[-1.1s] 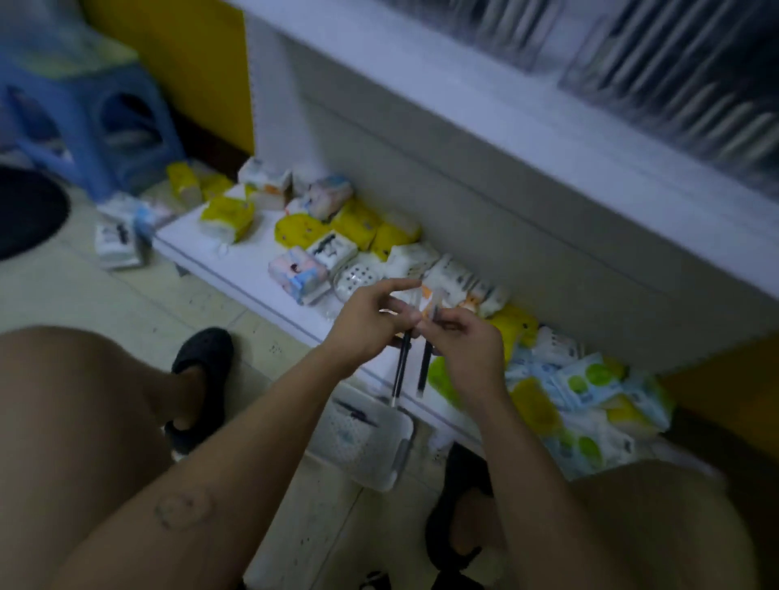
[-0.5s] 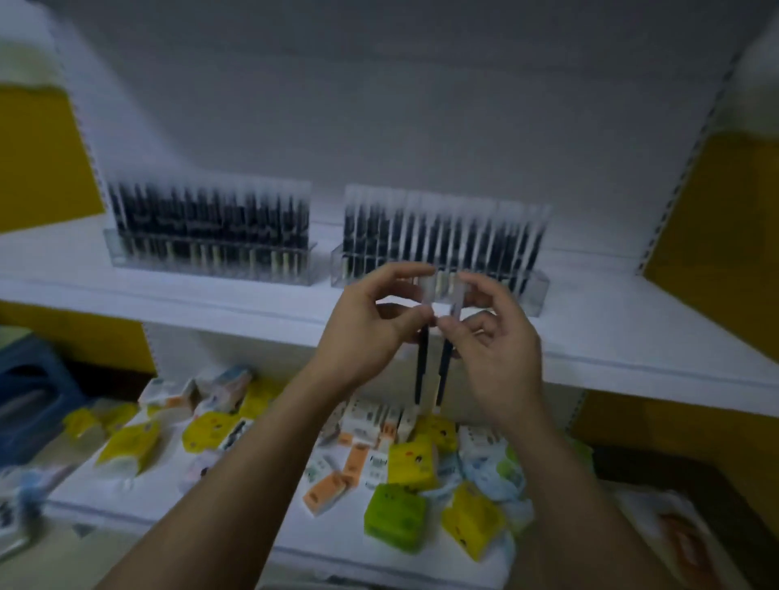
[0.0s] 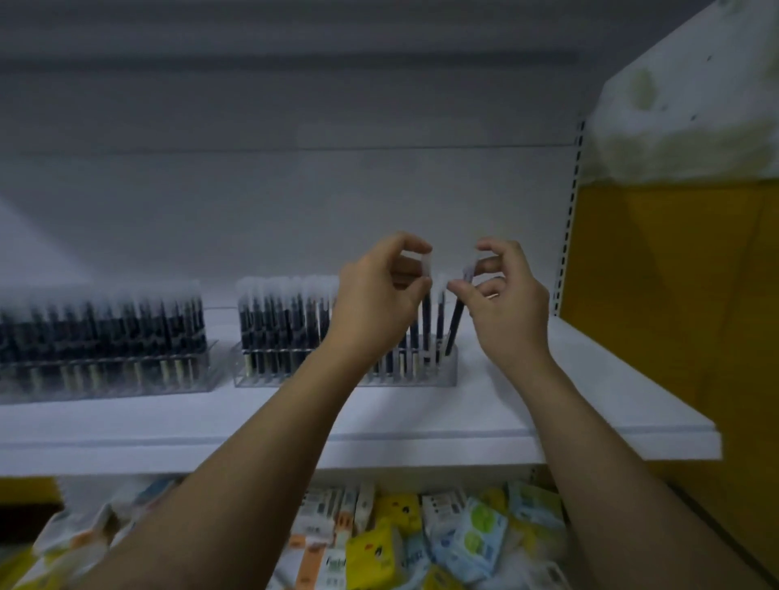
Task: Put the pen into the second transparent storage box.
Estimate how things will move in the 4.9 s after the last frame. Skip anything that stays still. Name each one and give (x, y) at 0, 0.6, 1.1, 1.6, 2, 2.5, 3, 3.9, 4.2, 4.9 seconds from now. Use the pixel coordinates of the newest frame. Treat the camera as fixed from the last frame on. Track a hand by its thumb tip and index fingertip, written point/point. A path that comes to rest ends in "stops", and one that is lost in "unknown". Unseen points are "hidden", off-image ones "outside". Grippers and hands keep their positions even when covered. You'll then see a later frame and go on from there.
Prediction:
black pen with clear cap: (426, 311) (431, 305) (430, 319) (428, 333) hidden hidden hidden hidden hidden hidden
black pen with clear cap: (459, 310) (449, 308) (441, 323) (438, 324) (438, 324) hidden hidden hidden hidden hidden
left hand: (431, 276)/(431, 248) (436, 266)/(438, 244) (431, 275)/(432, 257) (433, 288)/(431, 259) (319, 402)/(317, 377) outside outside outside outside outside
right hand: (448, 277)/(474, 243) (441, 276)/(458, 247) (450, 308)/(440, 274) (447, 321)/(445, 261) (354, 419)/(353, 371) outside outside outside outside outside

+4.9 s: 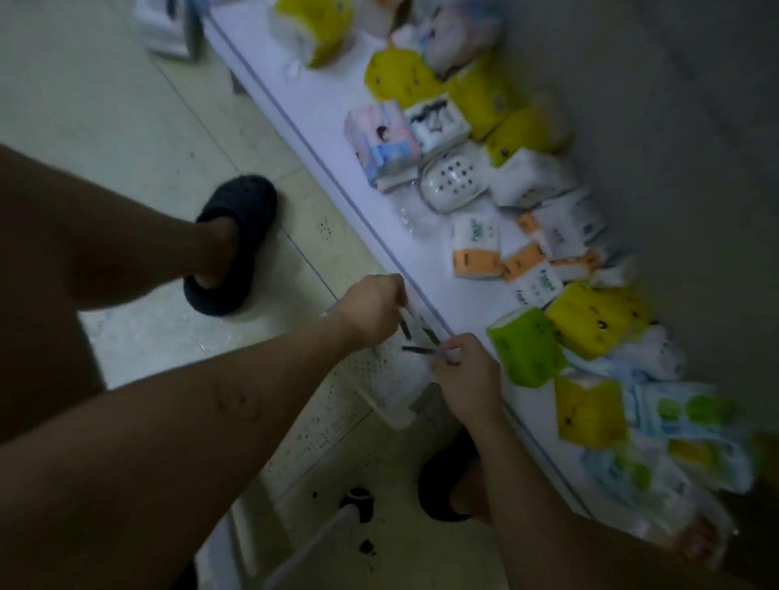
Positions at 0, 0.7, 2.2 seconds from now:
black pen with clear cap: (403, 321) outside hidden
black pen with clear cap: (430, 352) outside hidden

